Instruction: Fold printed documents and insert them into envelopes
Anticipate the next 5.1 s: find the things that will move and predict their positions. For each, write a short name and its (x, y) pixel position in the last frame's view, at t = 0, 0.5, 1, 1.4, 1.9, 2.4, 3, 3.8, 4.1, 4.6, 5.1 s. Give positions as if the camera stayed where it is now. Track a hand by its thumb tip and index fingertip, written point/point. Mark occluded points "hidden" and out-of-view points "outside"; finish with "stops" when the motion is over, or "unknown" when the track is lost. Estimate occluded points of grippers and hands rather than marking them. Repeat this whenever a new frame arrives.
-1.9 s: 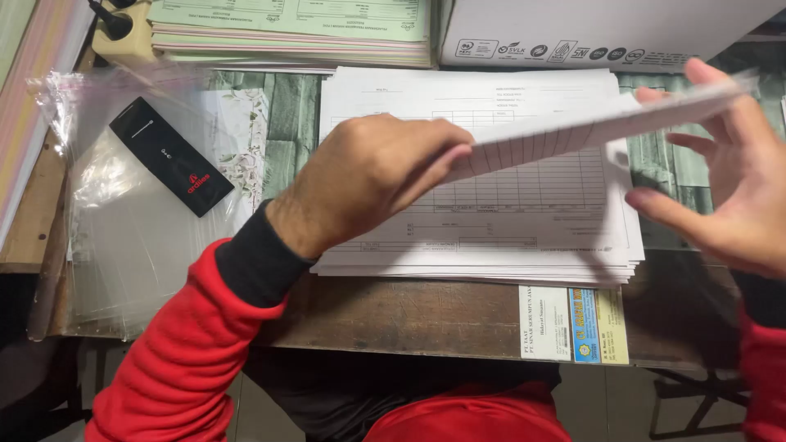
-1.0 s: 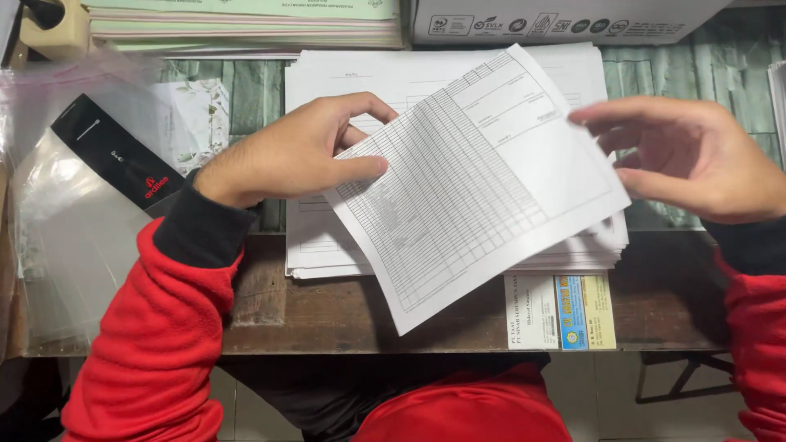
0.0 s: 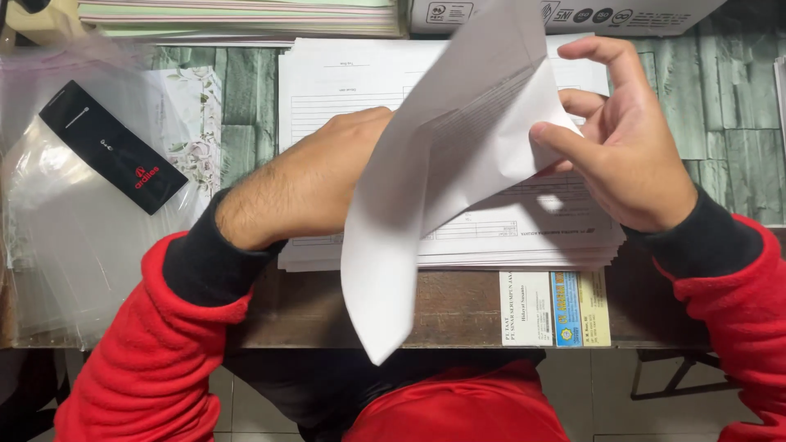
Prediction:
printed paper form: (448, 160) (418, 134) (495, 202) (447, 184) (464, 208) (478, 192) (472, 218) (473, 213) (478, 211) (475, 213) (496, 190)
left hand: (410, 202)/(424, 161) (397, 184)/(429, 98) (455, 163)/(495, 138) (450, 155)/(481, 132) (462, 152)/(484, 131) (465, 153)/(490, 110) (444, 158)/(472, 128) (468, 172)/(500, 118) (471, 165)/(506, 124) (468, 175)/(510, 131) (461, 182)/(497, 133)
right hand: (535, 133)/(566, 63) (532, 137)/(536, 114) (545, 139)/(533, 105) (542, 202)/(581, 118) (546, 161)/(567, 123) (578, 151)/(575, 140) (549, 249)/(537, 221) (530, 164)/(559, 137) (539, 156)/(545, 127) (548, 147)/(550, 144) (586, 119)/(593, 113)

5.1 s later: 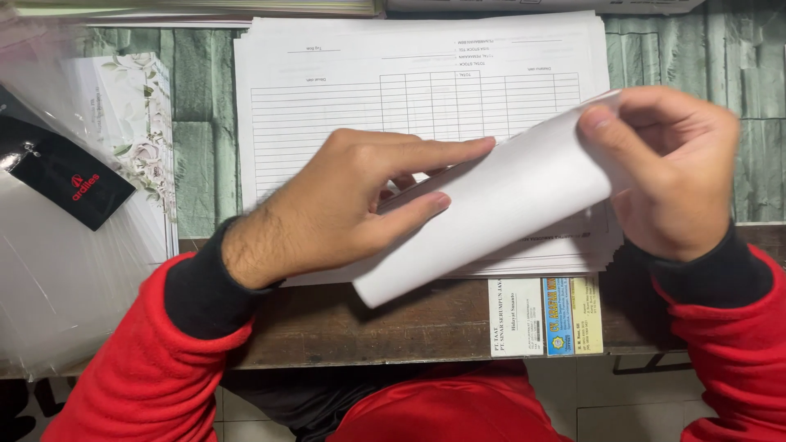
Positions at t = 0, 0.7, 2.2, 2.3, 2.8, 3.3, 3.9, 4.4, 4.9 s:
printed paper form: (485, 203) (486, 141) (453, 160) (454, 160) (442, 156) (442, 160) (401, 174) (387, 175) (425, 178)
left hand: (444, 200)/(486, 143) (373, 144)/(401, 102) (383, 160)/(357, 120) (358, 176)/(378, 158) (404, 230)/(378, 158) (348, 193)/(367, 167) (353, 207)/(356, 201) (347, 216)/(358, 201) (338, 225)/(361, 196)
right hand: (587, 117)/(596, 111) (617, 83)/(628, 71) (559, 122)/(513, 137) (549, 141)/(515, 142) (504, 183)/(509, 135) (481, 190)/(515, 148) (377, 215)/(493, 170) unknown

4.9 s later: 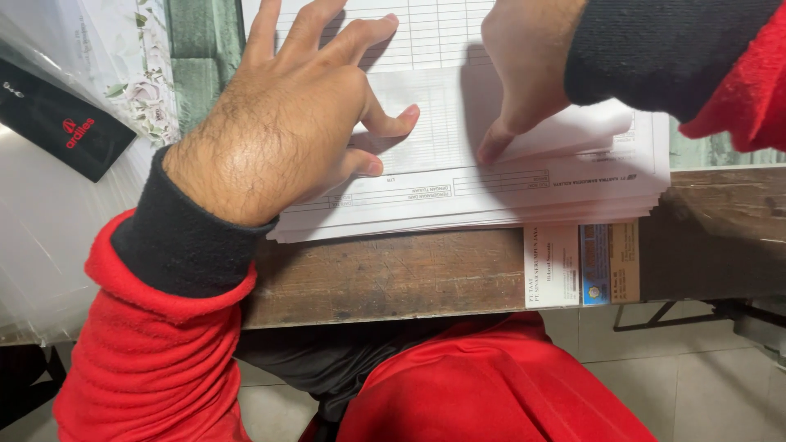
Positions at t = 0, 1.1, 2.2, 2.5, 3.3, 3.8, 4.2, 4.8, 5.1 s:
printed paper form: (467, 119) (458, 121) (480, 108) (483, 107) (502, 87) (522, 59) (510, 42) (514, 23) (554, 53)
left hand: (373, 173)/(398, 139) (360, 185)/(401, 139) (364, 176)/(407, 131) (417, 183)/(405, 134) (450, 89)/(427, 126) (494, 75)/(499, 70) (487, 55)/(484, 61) (473, 34)/(495, 29) (476, 10)/outside
right hand: (482, 132)/(549, 50) (476, 198)/(473, 130) (606, 153)/(626, 125) (500, 161)/(504, 121) (495, 142)/(524, 119) (567, 76)/(551, 73) (629, 31)/(632, 42) (685, 10)/(667, 21) (721, 3)/outside

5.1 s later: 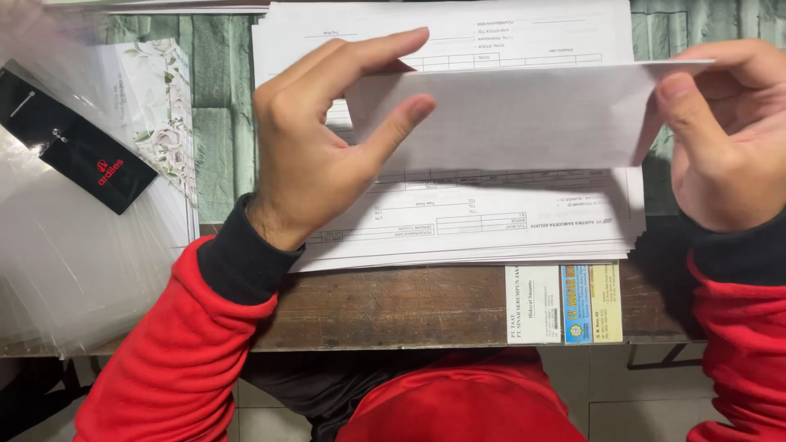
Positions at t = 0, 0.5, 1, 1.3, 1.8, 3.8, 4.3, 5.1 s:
printed paper form: (516, 119) (497, 139) (477, 138) (467, 145) (444, 120) (479, 145) (464, 140) (400, 188)
left hand: (434, 94)/(419, 42) (418, 100)/(422, 90) (406, 112)/(428, 94) (411, 120)/(433, 97) (372, 90)/(391, 70) (405, 119)/(418, 98) (394, 113)/(407, 90) (404, 127)/(381, 5)
right hand: (671, 77)/(681, 63) (596, 83)/(609, 47) (566, 90)/(529, 67) (571, 110)/(523, 80) (521, 74)/(492, 77) unknown

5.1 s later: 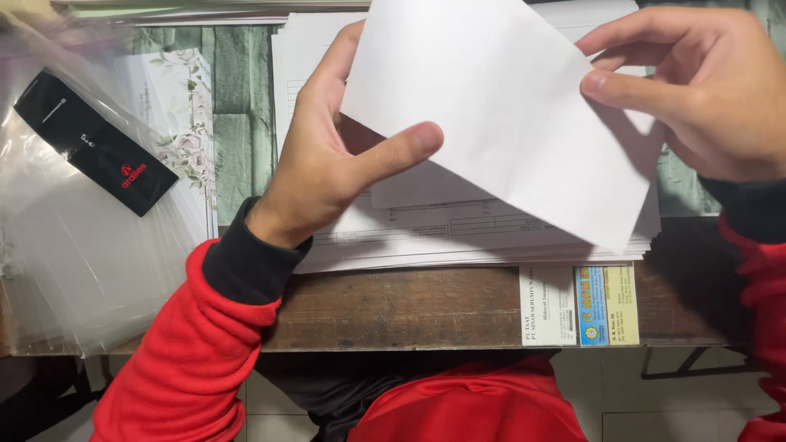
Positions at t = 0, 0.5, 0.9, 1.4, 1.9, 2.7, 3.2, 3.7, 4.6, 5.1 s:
printed paper form: (430, 190) (430, 190) (430, 190) (499, 172) (633, 176) (550, 202) (550, 202) (550, 202) (641, 155) (556, 197)
white envelope: (497, 110) (484, 195) (486, 125) (362, 144) (378, 157) (429, 161) (466, 176) (460, 168) (398, 149) (388, 159)
left hand: (437, 131)/(413, 17) (405, 256)/(426, 146) (424, 162)/(446, 67) (338, 145)/(363, 97) (379, 155)/(402, 105) (437, 189)/(446, 104) (442, 208)/(473, 72) (489, 212)/(380, 37) (412, 166)/(352, 39) (425, 173)/(361, 41)
right hand: (587, 89)/(581, 52) (641, 55)/(669, 56) (615, 52)/(645, 28) (511, 182)/(528, 123) (675, 164)/(645, 98) (543, 135)/(525, 123) (504, 149)/(488, 128) (515, 164)/(516, 179) (639, 167)/(617, 141) (562, 192)/(541, 151)

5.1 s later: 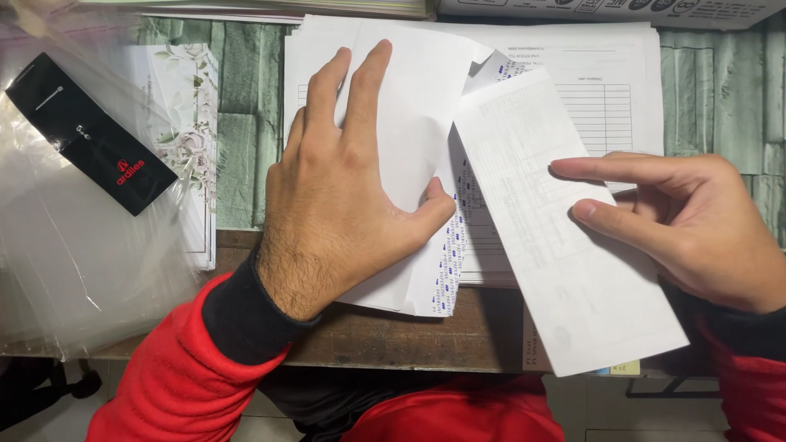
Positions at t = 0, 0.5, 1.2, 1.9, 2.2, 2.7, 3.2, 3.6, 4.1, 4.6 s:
printed paper form: (567, 221) (531, 197) (529, 187) (559, 171) (562, 176) (561, 178) (571, 190) (611, 210) (572, 213) (546, 194)
white envelope: (399, 172) (420, 187) (433, 188) (453, 177) (452, 186) (441, 194) (451, 204) (468, 223) (475, 235) (478, 232)
left hand: (436, 188)/(381, 46) (463, 214)/(411, 75) (476, 198)/(416, 82) (452, 216)/(470, 126) (467, 232)/(474, 175) (531, 265)/(500, 208) (562, 266)/(517, 233) (576, 286)/(532, 253) (605, 303)/(548, 265) (612, 307)/(551, 263)
right hand: (575, 217)/(555, 173) (543, 216)/(542, 171) (532, 196)/(542, 170) (564, 179)/(610, 112) (563, 184)/(589, 118) (562, 191)/(593, 110) (573, 183)/(589, 141) (612, 185)/(606, 156) (577, 189)/(581, 156) (570, 218)/(556, 187)

